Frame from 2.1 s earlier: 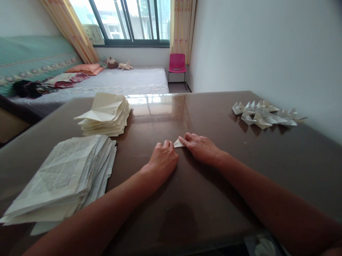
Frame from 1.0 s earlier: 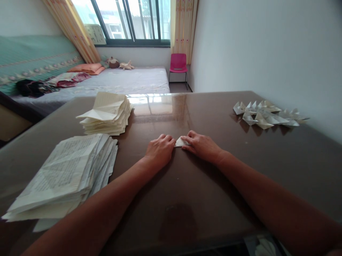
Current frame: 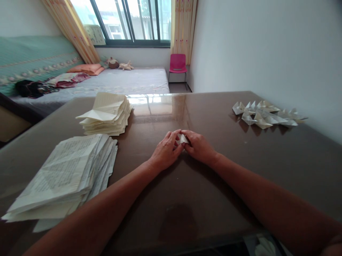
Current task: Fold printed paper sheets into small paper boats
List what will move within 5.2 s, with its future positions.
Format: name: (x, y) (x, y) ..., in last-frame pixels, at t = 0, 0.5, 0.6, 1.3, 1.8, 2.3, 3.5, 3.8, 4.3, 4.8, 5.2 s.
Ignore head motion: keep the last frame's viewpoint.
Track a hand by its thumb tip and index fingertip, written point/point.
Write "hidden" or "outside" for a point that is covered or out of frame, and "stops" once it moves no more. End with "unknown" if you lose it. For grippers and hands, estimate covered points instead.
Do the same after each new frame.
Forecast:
folded paper boat: (183, 139) (180, 141) (181, 142) stops
left hand: (182, 145)/(182, 132) (176, 144)/(178, 137) (176, 144)/(177, 139) (177, 143)/(177, 140) (177, 145)/(178, 140) (177, 146)/(178, 146) (182, 149)/(181, 146) (181, 151)/(181, 148) (177, 153)/(186, 146) (177, 155)/(185, 148) (179, 155)/(183, 147)
right hand: (184, 144)/(178, 134) (185, 142)/(183, 136) (186, 142)/(184, 138) (181, 139)/(183, 138) (186, 144)/(185, 137) (188, 145)/(185, 145) (186, 146)/(181, 143) (193, 148)/(187, 148) (190, 146)/(180, 141) (191, 148)/(185, 144) (187, 143)/(185, 139)

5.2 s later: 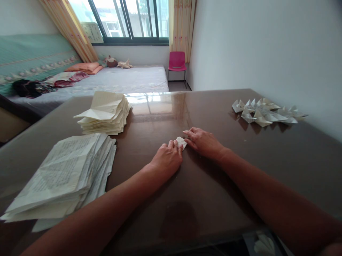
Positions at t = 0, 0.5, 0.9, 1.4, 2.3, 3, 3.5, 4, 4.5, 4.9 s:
folded paper boat: (181, 143) (181, 143) (182, 146) (181, 141) (179, 133) (181, 136) (182, 140) (182, 141) (180, 138) (181, 135)
left hand: (178, 153)/(183, 146) (182, 149)/(184, 134) (181, 151)/(184, 134) (180, 138)/(182, 137) (170, 130)/(170, 132) (170, 134)/(171, 135) (175, 138)/(176, 140) (175, 138)/(176, 140) (171, 135)/(172, 137) (175, 135)/(173, 135)
right hand: (187, 141)/(185, 137) (183, 148)/(182, 139) (184, 147)/(184, 142) (183, 139)/(183, 139) (189, 132)/(190, 132) (192, 136)/(189, 131) (186, 143)/(186, 142) (185, 140)/(186, 142) (186, 142)/(191, 142) (187, 138)/(195, 136)

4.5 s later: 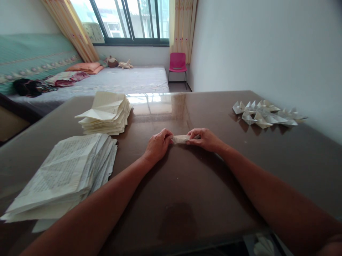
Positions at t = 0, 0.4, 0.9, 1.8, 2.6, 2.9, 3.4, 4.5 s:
left hand: (172, 136)/(172, 138) (175, 136)/(173, 136) (180, 142)/(179, 139) (181, 138)/(178, 139) (182, 144)/(179, 140) (183, 146)/(182, 145) (179, 144)/(178, 144) (174, 147)/(178, 149)
right hand: (186, 143)/(192, 143) (188, 139)/(195, 137) (184, 143)/(188, 135) (183, 137)/(186, 136) (186, 141)/(186, 137) (184, 144)/(184, 143) stops

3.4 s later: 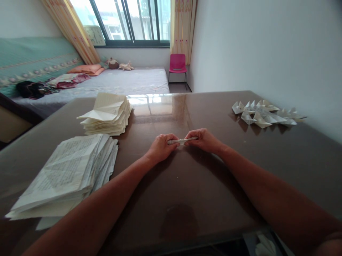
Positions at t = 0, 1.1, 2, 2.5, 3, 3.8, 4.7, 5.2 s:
folded paper boat: (182, 141) (182, 144) (182, 146) (187, 145) (186, 138) (270, 121) (228, 104) (229, 103)
left hand: (179, 144)/(179, 144) (175, 147)/(179, 149) (176, 146)/(179, 145) (176, 145)/(180, 148) (177, 144)/(183, 132) (176, 143)/(182, 140) (175, 143)/(181, 143) (175, 143)/(181, 143)
right hand: (186, 144)/(186, 144) (186, 143)/(186, 144) (187, 144)/(185, 141) (188, 144)/(189, 144) (191, 137)/(190, 135) (282, 119)/(281, 120) (228, 96)/(230, 96) unknown

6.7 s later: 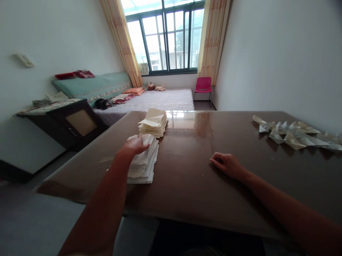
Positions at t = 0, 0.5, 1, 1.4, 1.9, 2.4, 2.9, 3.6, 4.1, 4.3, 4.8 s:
printed paper sheet: (139, 154) (140, 148) (204, 148) (205, 149) (203, 145) (203, 145) stops
right hand: (212, 161)/(215, 164) (212, 160)/(214, 164) (222, 137)/(224, 141) (218, 145)/(212, 143) (219, 153)/(211, 145) (214, 144)/(212, 147) (212, 142)/(214, 139) (212, 142)/(212, 143) (212, 142)/(212, 143) (212, 142)/(212, 143) (205, 153)/(204, 147)

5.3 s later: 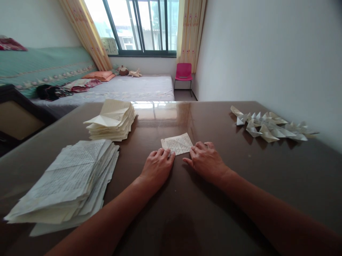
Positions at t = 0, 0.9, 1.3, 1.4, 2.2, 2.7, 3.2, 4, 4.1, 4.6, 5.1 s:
left hand: (171, 161)/(176, 154) (168, 157)/(170, 155) (168, 156)/(171, 153) (168, 156)/(171, 153) (171, 156)/(174, 154) (174, 158)/(178, 157) (172, 158)/(174, 156) (173, 150)/(170, 155) (173, 150)/(170, 155) (173, 149)/(170, 151) (178, 155)/(182, 150)
right hand: (183, 160)/(190, 154) (187, 155)/(190, 152) (189, 152)/(187, 151) (190, 153)/(187, 152) (188, 153)/(186, 153) (185, 161)/(183, 161) (191, 151)/(188, 152) (188, 145)/(186, 140) (188, 145)/(186, 144) stops

